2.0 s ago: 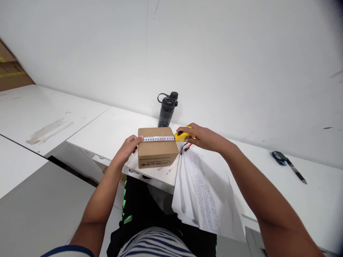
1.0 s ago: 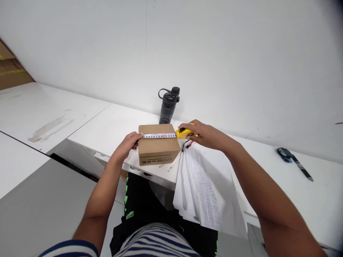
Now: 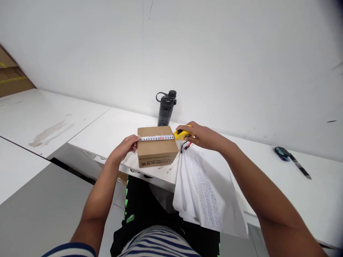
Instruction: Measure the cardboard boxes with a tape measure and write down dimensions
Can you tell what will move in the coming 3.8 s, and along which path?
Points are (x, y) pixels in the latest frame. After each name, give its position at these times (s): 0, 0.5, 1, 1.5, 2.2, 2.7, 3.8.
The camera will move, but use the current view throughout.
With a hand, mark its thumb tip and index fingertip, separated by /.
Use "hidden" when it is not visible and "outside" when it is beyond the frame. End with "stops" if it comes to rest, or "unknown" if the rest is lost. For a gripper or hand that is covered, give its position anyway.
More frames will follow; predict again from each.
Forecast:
yellow tape measure: (182, 133) (182, 133) (214, 152) (209, 170) (205, 165) (208, 164) (210, 173)
red and black pen: (188, 146) (188, 146) (188, 146) (188, 146) (220, 153) (220, 153) (223, 152)
left hand: (140, 136)/(135, 144) (143, 136)/(139, 141) (138, 150)/(134, 165) (206, 161)/(207, 164) (215, 177)/(207, 161) (213, 170)/(212, 164) (207, 177)/(218, 176)
right hand: (187, 138)/(177, 131) (187, 137)/(176, 131) (221, 160)/(206, 148) (212, 157)/(202, 144) (216, 141)/(206, 150) (208, 146)/(214, 154) (210, 146)/(214, 154)

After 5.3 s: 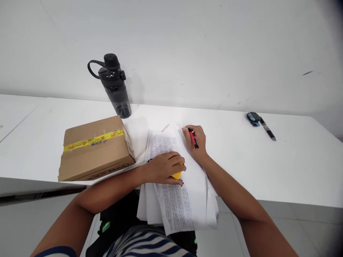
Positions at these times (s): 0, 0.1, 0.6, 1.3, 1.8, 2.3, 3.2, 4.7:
yellow tape measure: (177, 171) (177, 172) (179, 170) (176, 170) outside (135, 206) (137, 201) (130, 132)
red and black pen: (193, 138) (191, 137) (186, 135) (174, 130) (169, 140) stops
right hand: (185, 130)/(185, 128) (186, 130)/(188, 126) (184, 129)/(187, 125) (182, 131)/(181, 129) (182, 226)/(138, 181) (143, 210)/(146, 165) (129, 211)/(128, 184) (127, 142)/(124, 116)

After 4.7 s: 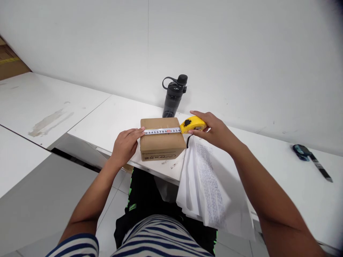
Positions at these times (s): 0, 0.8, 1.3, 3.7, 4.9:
yellow tape measure: (193, 125) (195, 127) (187, 147) (160, 145) (174, 137)
left hand: (135, 139)/(145, 133) (137, 136)/(143, 133) (158, 148)/(168, 138) (164, 118)/(157, 123) (164, 118)/(157, 123)
right hand: (190, 131)/(190, 113) (192, 135)/(194, 122) (174, 155)/(184, 133) (157, 168)/(158, 140) (165, 151)/(175, 116)

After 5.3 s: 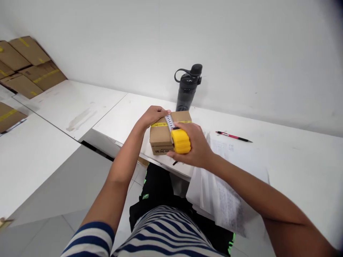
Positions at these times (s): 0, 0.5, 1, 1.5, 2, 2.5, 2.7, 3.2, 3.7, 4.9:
yellow tape measure: (181, 141) (179, 145) (188, 151) (233, 167) (230, 156) (223, 151) (224, 151) stops
red and black pen: (234, 136) (234, 136) (234, 136) (234, 136) (236, 130) (268, 147) (263, 148) (259, 148) (261, 147) (265, 148)
left hand: (172, 112)/(167, 117) (175, 108)/(170, 111) (172, 101)/(169, 101) (235, 166)/(229, 158) (244, 157)/(227, 152) (230, 143)/(223, 137) (231, 145)/(226, 142) (234, 147)/(229, 143) stops
right hand: (166, 156)/(172, 127) (169, 155)/(178, 128) (192, 155)/(184, 140) (231, 185)/(234, 156) (242, 133)/(242, 133) (257, 135)/(243, 144) (244, 138)/(241, 147) (241, 140)/(239, 149) (243, 140)/(239, 149) (245, 141)/(244, 151)

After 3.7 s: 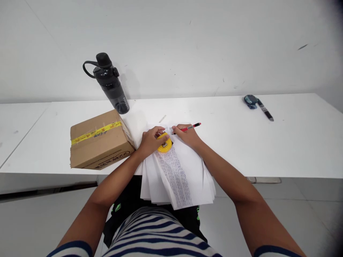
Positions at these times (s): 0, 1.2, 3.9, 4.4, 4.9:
red and black pen: (186, 128) (189, 128) (181, 135) stops
left hand: (168, 136)/(165, 131) (168, 137)/(166, 131) (173, 153)/(162, 140) stops

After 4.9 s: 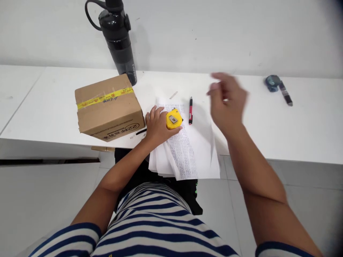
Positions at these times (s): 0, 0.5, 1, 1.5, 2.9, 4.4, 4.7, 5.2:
yellow tape measure: (174, 119) (167, 112) (167, 108) (166, 110) (79, 147) (108, 125) (120, 117) (137, 100)
red and black pen: (191, 111) (190, 116) (188, 95) (218, 81) hidden (144, 106) (144, 106) hidden
left hand: (181, 129)/(169, 117) (174, 120)/(165, 109) (171, 116)/(167, 100) (172, 118)/(165, 103) (44, 159)/(55, 161) (92, 84)/(89, 97) (63, 66)/(68, 77) (114, 115)/(106, 87)

